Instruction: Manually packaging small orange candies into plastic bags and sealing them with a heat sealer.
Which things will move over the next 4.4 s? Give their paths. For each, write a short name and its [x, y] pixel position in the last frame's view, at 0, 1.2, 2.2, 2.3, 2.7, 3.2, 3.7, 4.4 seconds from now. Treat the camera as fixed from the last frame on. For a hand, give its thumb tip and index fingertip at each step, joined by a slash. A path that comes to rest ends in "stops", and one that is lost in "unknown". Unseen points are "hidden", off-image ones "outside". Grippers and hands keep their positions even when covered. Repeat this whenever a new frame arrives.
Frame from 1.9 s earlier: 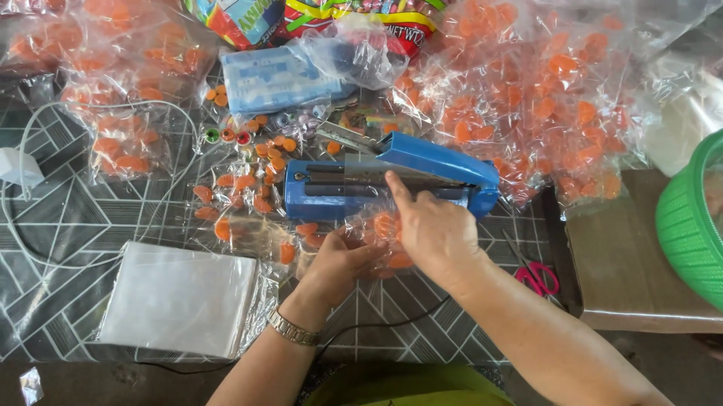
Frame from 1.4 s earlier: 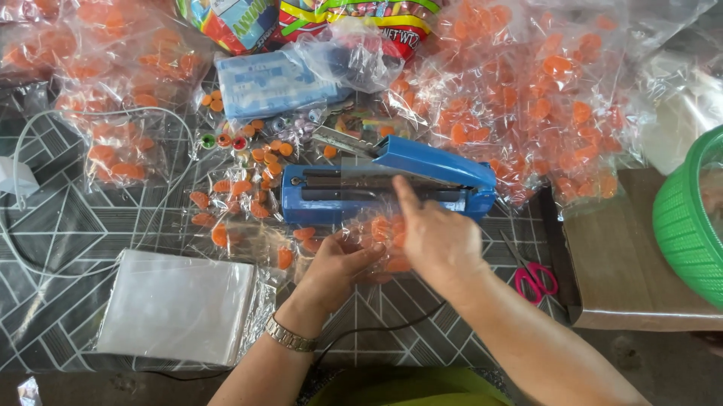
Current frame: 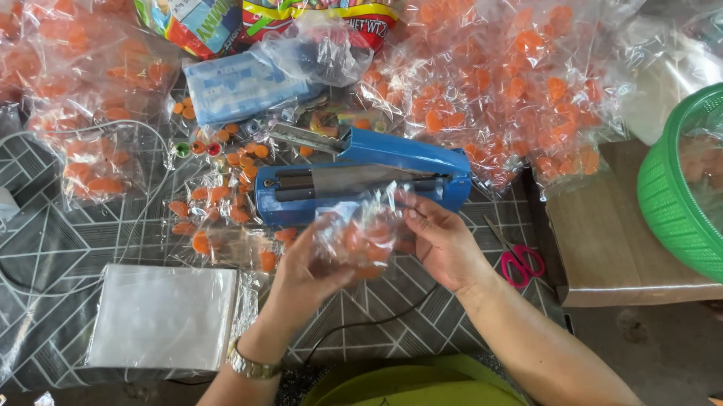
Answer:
clear bag of orange candies: [361, 231] [399, 273] [521, 71] [531, 54] [508, 62] [508, 62] [508, 62] hidden
clear packet of orange candies: hidden hidden hidden hidden hidden hidden [487, 215] [504, 182]
narrow clear plastic sleeve: hidden hidden hidden hidden hidden [322, 285] [327, 310] [353, 296]
left hand: [359, 279]/[343, 221] [402, 310]/[391, 264] [270, 290]/[260, 272] [234, 294]/[236, 280] [291, 305]/[304, 296] [297, 300]/[307, 274] [316, 305]/[315, 312] [349, 300]/[365, 300]
right hand: [405, 211]/[394, 194] [451, 241]/[448, 231] unknown

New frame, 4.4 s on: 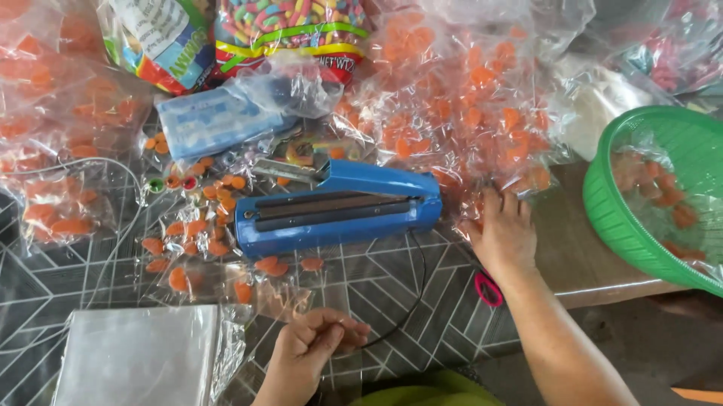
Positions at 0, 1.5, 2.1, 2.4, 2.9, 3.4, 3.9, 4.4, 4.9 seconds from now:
clear packet of orange candies: [474, 201] [462, 178] [462, 178] hidden hidden hidden hidden hidden hidden
green plastic basket of candies: [667, 194] [667, 194] [634, 225] [568, 236] [578, 210] [563, 204] [562, 213] [575, 217] [575, 217]
narrow clear plastic sleeve: [342, 321] [388, 322] [374, 324] [372, 330] [376, 331] [374, 340] [386, 336] [389, 316] [412, 298]
left hand: [338, 326]/[355, 325] [380, 322]/[388, 326] [367, 318]/[361, 331] [362, 317]/[362, 324] [365, 323]/[364, 329] [362, 336]/[366, 335] [373, 329]/[380, 341] [379, 309]/[381, 318] [405, 290]/[413, 276]
right hand: [464, 225]/[488, 190] [424, 304]/[423, 294] [552, 276]/[558, 276] [483, 308]/[486, 301] [475, 292]/[494, 255] [458, 318]/[484, 248] [503, 303]/[491, 273] [569, 222]/[537, 194] [487, 281]/[467, 270]

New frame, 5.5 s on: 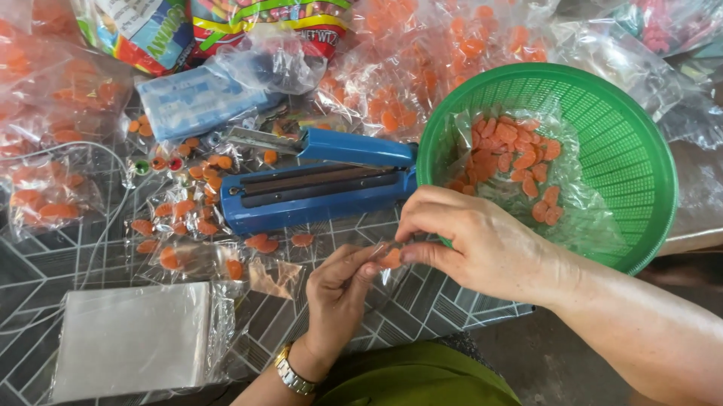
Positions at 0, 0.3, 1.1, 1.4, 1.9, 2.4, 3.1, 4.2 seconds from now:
green plastic basket of candies: [547, 175] [547, 175] [537, 181] [548, 173] [540, 155] [550, 147] stops
narrow clear plastic sleeve: [382, 271] [379, 274] [334, 287] [345, 287] [342, 293] [333, 302] [375, 276] [305, 232]
orange candy slice: [391, 258] [383, 277] hidden hidden hidden hidden hidden [328, 305]
left hand: [376, 266]/[383, 243] [396, 290]/[389, 256] [341, 285]/[346, 276] [351, 288]/[356, 279] [348, 287]/[352, 282] [330, 304]/[337, 288] [382, 294]/[385, 277] [330, 280]/[328, 273]
right hand: [403, 256]/[403, 243] [395, 258]/[395, 257] [488, 291]/[512, 279] [485, 254]/[507, 255] [475, 228]/[492, 230] [475, 207]/[497, 206] [383, 267]/[380, 266] [360, 225]/[355, 207]

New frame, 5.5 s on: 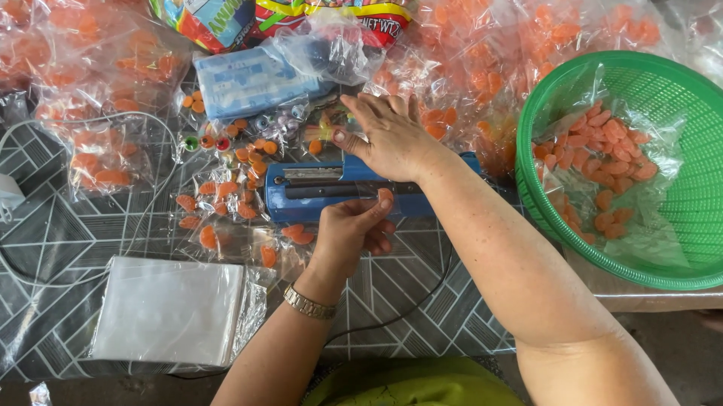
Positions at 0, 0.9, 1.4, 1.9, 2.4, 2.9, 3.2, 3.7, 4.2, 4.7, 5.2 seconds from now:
left hand: [393, 200]/[385, 209] [386, 197]/[381, 213] [388, 198]/[384, 214] [399, 210]/[394, 217] [383, 202]/[393, 212] [384, 204]/[391, 218] [385, 205]/[392, 217] [373, 202]/[387, 213] [374, 203]/[389, 218] [369, 204]/[389, 217] [364, 204]/[386, 211]
right hand: [327, 127]/[342, 98] [330, 128]/[343, 102] [329, 130]/[344, 106] [331, 132]/[346, 118] [338, 137]/[345, 122] [334, 131]/[344, 126] [336, 128]/[347, 128] [335, 130]/[349, 131] [337, 131]/[347, 134] [372, 107]/[365, 94] [410, 206]/[388, 178]

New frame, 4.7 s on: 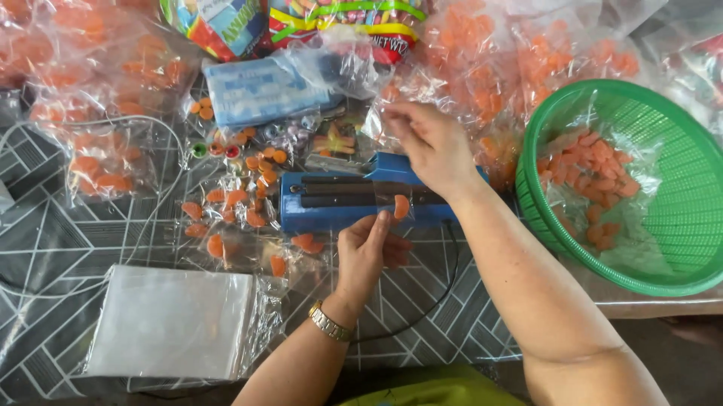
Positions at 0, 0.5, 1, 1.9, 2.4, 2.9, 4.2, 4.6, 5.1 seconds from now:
orange candy slice: [401, 206] [398, 209] [397, 213] stops
left hand: [385, 214]/[402, 227] [379, 214]/[398, 221] [380, 215]/[394, 223] [379, 222]/[389, 235] [376, 222]/[392, 229] [378, 226]/[391, 229] [391, 229]/[394, 232] stops
right hand: [395, 122]/[387, 109] [422, 217]/[401, 189] [398, 217]/[370, 187] [456, 225]/[442, 215] [382, 114]/[376, 87] [351, 130]/[362, 124] [349, 136]/[360, 150] [348, 139]/[358, 155] [349, 144]/[359, 157]

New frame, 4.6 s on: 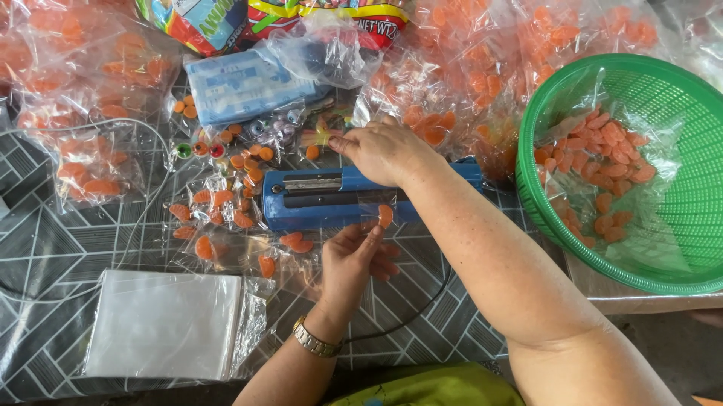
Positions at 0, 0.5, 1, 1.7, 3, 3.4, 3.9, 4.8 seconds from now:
narrow clear plastic sleeve: [378, 215] [377, 212] [376, 210] [377, 210] [391, 253] [413, 296] [385, 283] [427, 265]
orange candy slice: [385, 215] [384, 211] [384, 215] [383, 217] hidden [404, 337] [381, 328] hidden
left hand: [380, 227]/[384, 226] [380, 226]/[383, 226] [371, 222]/[380, 225] [370, 221]/[383, 228] [389, 241]/[399, 238] [417, 268]/[423, 266] [374, 248]/[378, 248] [426, 270]/[431, 247]
right hand: [330, 132]/[346, 146] [332, 137]/[348, 149] [381, 127]/[375, 110] [396, 212]/[369, 178] [392, 333]/[393, 318] [602, 212]/[600, 191] [615, 211]/[570, 188] [453, 238]/[449, 241]

